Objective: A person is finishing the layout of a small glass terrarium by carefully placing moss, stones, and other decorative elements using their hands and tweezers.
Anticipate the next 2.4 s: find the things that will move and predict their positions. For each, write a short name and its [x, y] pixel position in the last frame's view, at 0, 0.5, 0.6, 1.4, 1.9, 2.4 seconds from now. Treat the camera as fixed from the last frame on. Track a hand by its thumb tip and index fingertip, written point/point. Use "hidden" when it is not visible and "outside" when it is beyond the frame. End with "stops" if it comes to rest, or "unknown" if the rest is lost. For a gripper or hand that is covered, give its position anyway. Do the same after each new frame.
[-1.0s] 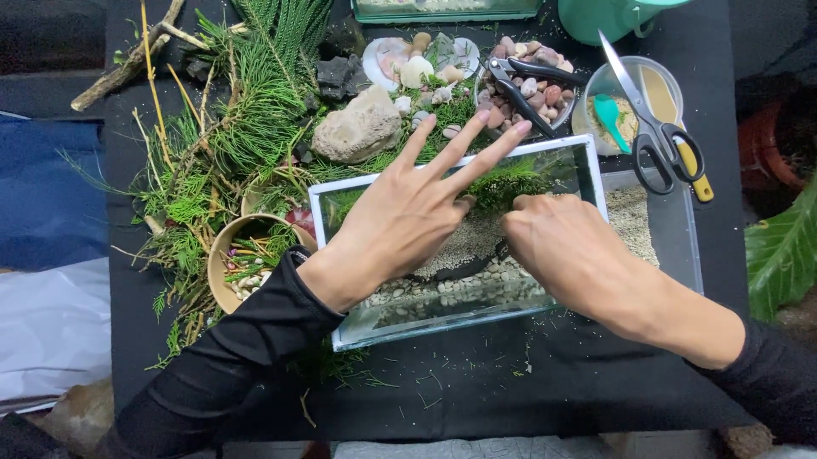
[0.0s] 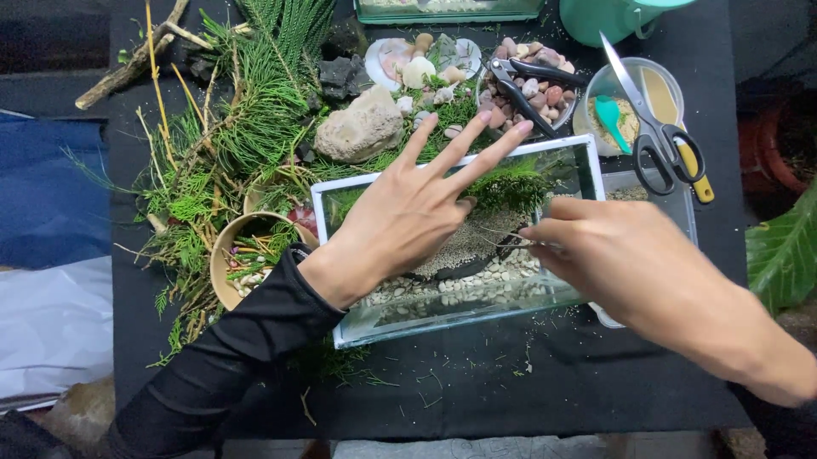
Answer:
curved metal tweezers: [518, 242] [659, 256] [651, 267] [648, 254] [642, 252] [653, 211]
small green plant sprig: hidden hidden hidden [279, 249] [280, 243] [314, 207]
left hand: [437, 202]/[419, 230] [450, 190]/[466, 184] [432, 184]/[425, 170] [242, 265]/[234, 254] [237, 266]/[263, 251] [303, 206]/[293, 190]
right hand: [538, 254]/[532, 243] [655, 271]/[669, 241] [650, 282]/[657, 257] [650, 258]/[654, 242] [642, 258]/[645, 245] [653, 231]/[662, 203]

